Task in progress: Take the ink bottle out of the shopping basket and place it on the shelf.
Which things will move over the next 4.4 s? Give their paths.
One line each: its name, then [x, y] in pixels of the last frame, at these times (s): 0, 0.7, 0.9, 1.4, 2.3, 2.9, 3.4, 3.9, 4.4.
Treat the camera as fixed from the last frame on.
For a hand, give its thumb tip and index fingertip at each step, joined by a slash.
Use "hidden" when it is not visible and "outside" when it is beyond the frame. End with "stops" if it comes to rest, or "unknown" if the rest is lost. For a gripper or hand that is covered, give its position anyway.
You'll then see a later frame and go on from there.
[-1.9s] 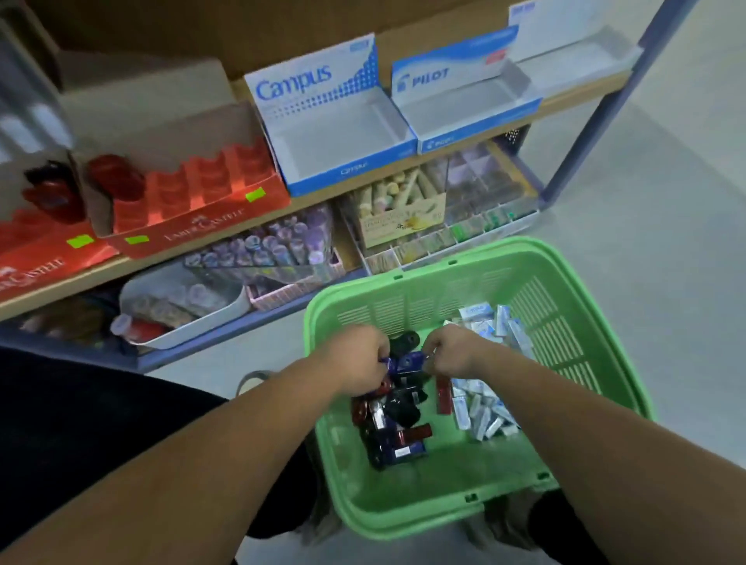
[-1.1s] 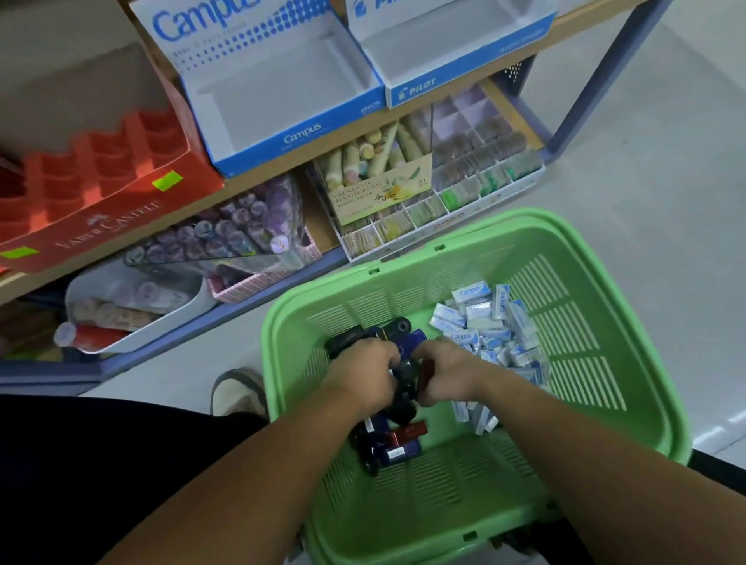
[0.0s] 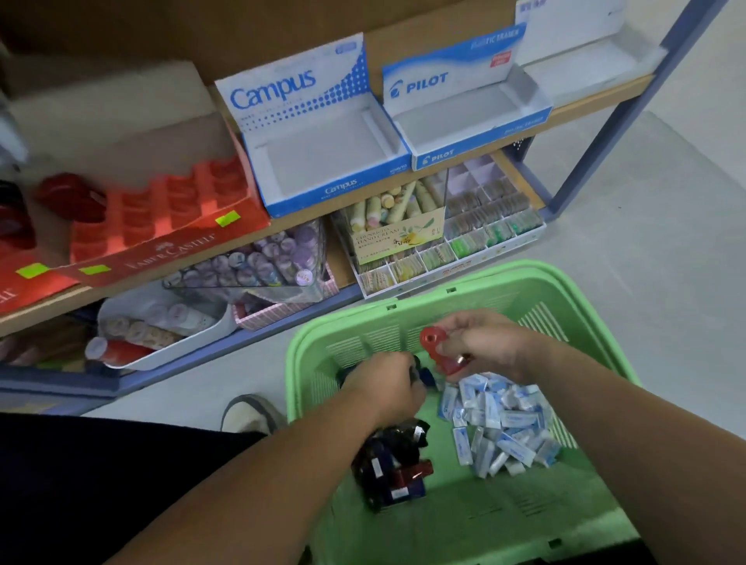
red ink bottle: [441, 348] [75, 220] [44, 207] [118, 181] stops
black ink bottle with white label: [416, 373] [82, 261] outside outside outside outside outside stops
left hand: [417, 381]/[412, 380] [107, 267]/[96, 271] outside outside outside outside outside outside [338, 377]/[344, 364]
right hand: [438, 356]/[430, 342] [81, 249]/[89, 229] [63, 224]/[73, 180] [110, 175]/[126, 158] outside outside outside outside [389, 412]/[407, 368]

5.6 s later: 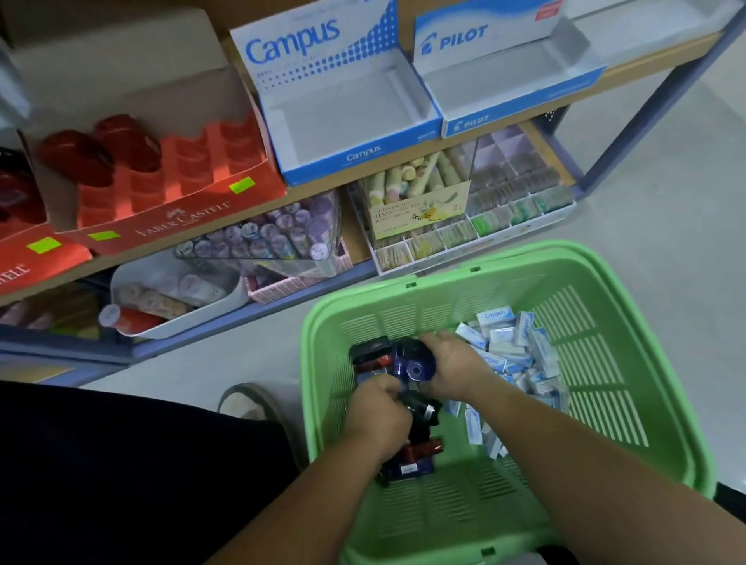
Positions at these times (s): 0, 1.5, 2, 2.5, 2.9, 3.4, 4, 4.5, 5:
blue ink bottle: [415, 363] outside [15, 150] [71, 169] stops
black ink bottle: [420, 407] [90, 136] [89, 162] [56, 182] [76, 204] [79, 202] stops
left hand: [395, 407]/[410, 392] outside [29, 163]/outside [41, 167]/[49, 141] [6, 159]/[52, 139] [84, 171]/[109, 160] [384, 388]/[395, 391] [390, 403]/[399, 401] [401, 449]/[413, 420]
right hand: [416, 389]/[417, 356] [128, 157]/[143, 133] [93, 174]/[102, 126] [70, 178]/[51, 132] [72, 205]/[52, 177] [155, 249]/[124, 179] [415, 451]/[411, 397] [436, 464]/[421, 427] [443, 439]/[424, 423]

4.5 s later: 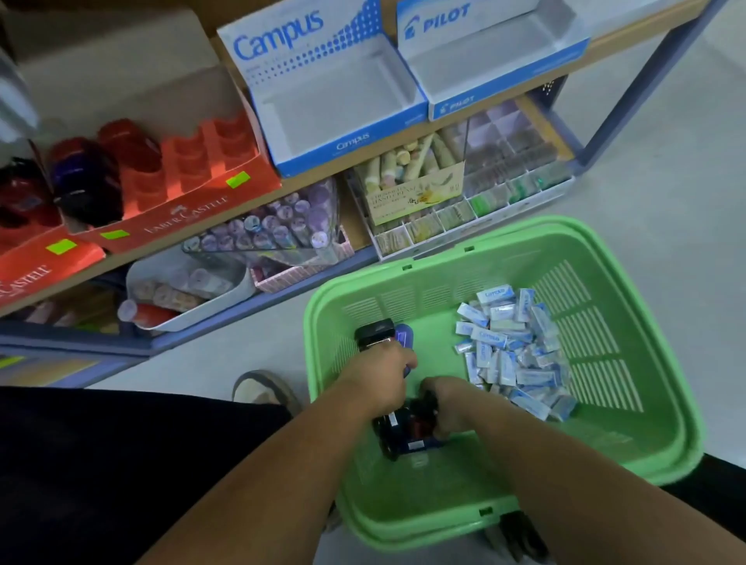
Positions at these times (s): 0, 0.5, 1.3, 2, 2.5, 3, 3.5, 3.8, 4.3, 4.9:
glossy black ink bottle: hidden [423, 411] [328, 325] outside outside outside outside stops
glossy black ink bottle: hidden [447, 407] [404, 312] [9, 200] outside outside outside outside outside outside
left hand: [394, 382]/[402, 379] [407, 424]/[418, 398] [313, 352]/[330, 309] outside outside outside outside outside outside outside
right hand: [441, 438]/[427, 404] [447, 415]/[429, 400] [382, 324]/[381, 308] outside outside outside outside [17, 240]/[59, 227] [36, 240]/[63, 224] outside/[4, 192]

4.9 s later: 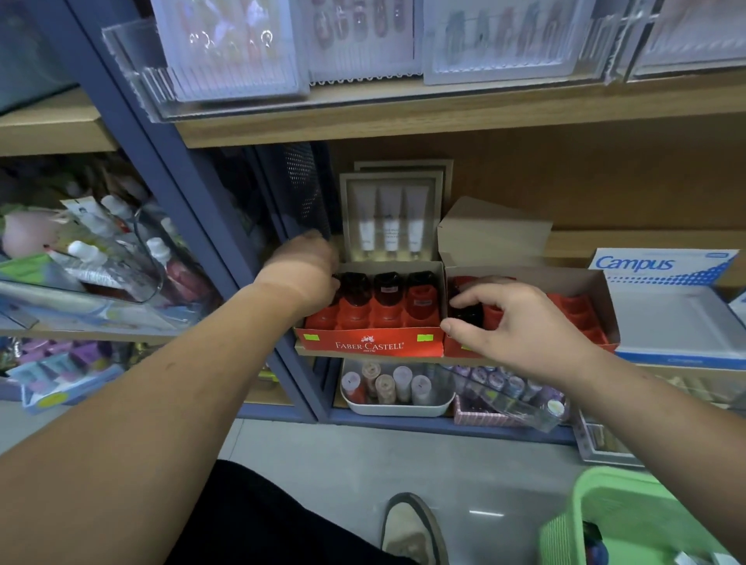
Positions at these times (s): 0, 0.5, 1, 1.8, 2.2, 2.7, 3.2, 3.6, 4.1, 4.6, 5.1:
translucent blue ink bottle: hidden hidden outside outside [668, 538] [510, 378] [390, 294] [383, 294] [373, 286] [400, 290] [426, 311]
red ink bottle: outside outside outside outside outside [591, 342] [517, 304] [528, 299] [543, 295] [537, 292] [537, 292]
left hand: [335, 279]/[328, 268] [637, 416]/[588, 374] outside outside outside/[695, 524] [506, 400]/[518, 388] [398, 303]/[387, 290] [391, 301]/[376, 284] [376, 296]/[375, 275] [403, 291]/[407, 267] [424, 322]/[425, 315]
right hand: [444, 321]/[449, 302] [660, 465]/[658, 457] outside outside outside [583, 359]/[572, 336] [525, 305]/[533, 286] [535, 300]/[548, 284] [551, 306]/[529, 278] [507, 318]/[513, 294] [512, 359]/[515, 329]

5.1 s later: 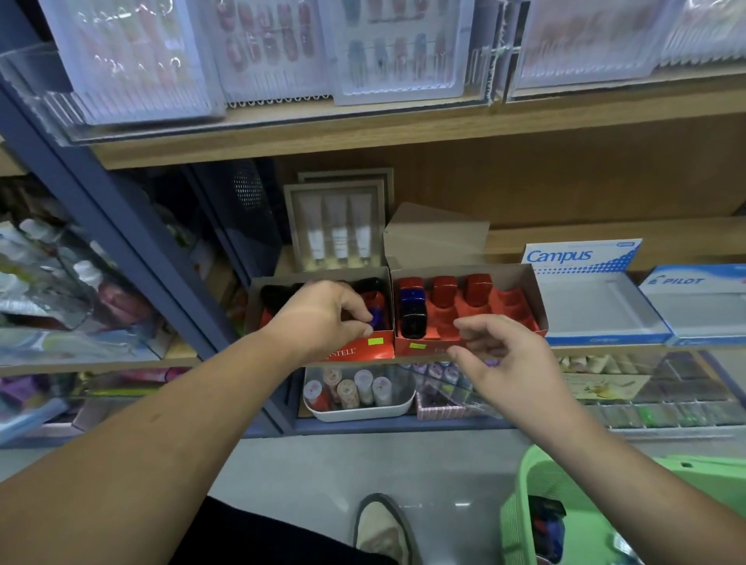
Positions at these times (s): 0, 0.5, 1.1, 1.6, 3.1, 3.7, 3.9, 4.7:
smoky black ink bottle: hidden hidden hidden hidden outside [541, 349] [456, 322] [387, 327]
matte black ink bottle: hidden hidden hidden hidden outside [607, 375] [530, 336] [458, 314]
translucent red ink bottle: hidden hidden hidden hidden outside [484, 409] [398, 376] [323, 384]
left hand: [371, 325]/[372, 319] [558, 439]/[552, 418] outside outside outside [540, 387]/[554, 362] [459, 347]/[454, 335] [382, 341]/[383, 330]
right hand: [453, 353]/[453, 325] [565, 522]/[547, 471] outside outside outside [614, 390]/[595, 361] [541, 361]/[526, 331] [455, 327]/[461, 307]

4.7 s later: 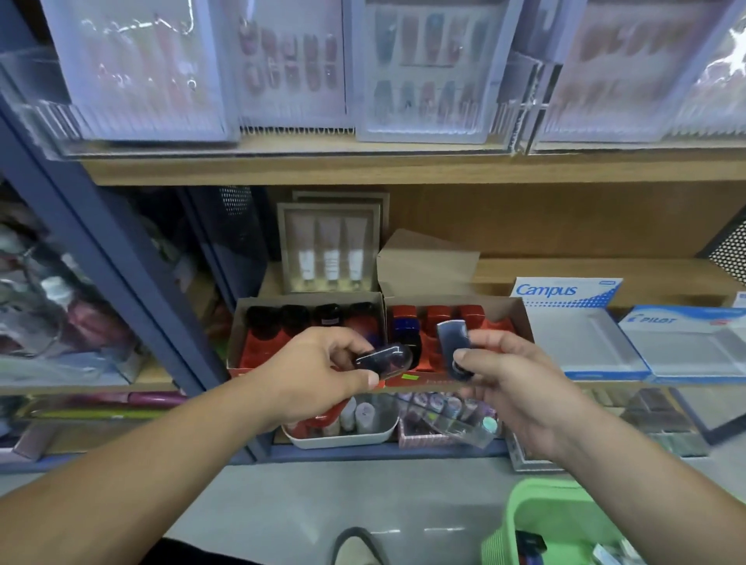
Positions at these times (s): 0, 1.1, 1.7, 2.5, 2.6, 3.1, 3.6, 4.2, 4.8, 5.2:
smoky black ink bottle: [384, 360] [303, 313] [262, 287] [320, 320] [297, 312] [275, 309] [270, 325] hidden hidden hidden
translucent red ink bottle: [315, 419] hidden hidden hidden hidden hidden hidden [295, 360] [321, 311] [331, 338]
left hand: [378, 375]/[379, 362] [307, 312]/[308, 295] [262, 287]/[269, 268] [310, 314]/[316, 300] [293, 306]/[300, 292] [267, 308]/[279, 287] [263, 336]/[268, 302] [313, 303]/[301, 321] [311, 305]/[309, 296] [340, 333]/[341, 313]
right hand: [452, 362]/[457, 340] [441, 360]/[429, 328] [357, 354]/[356, 324] [368, 356]/[373, 310] [362, 357]/[371, 309] [351, 373]/[348, 344] [352, 344]/[346, 320] [288, 363]/[305, 328] [398, 321]/[392, 301] [400, 336]/[394, 321]

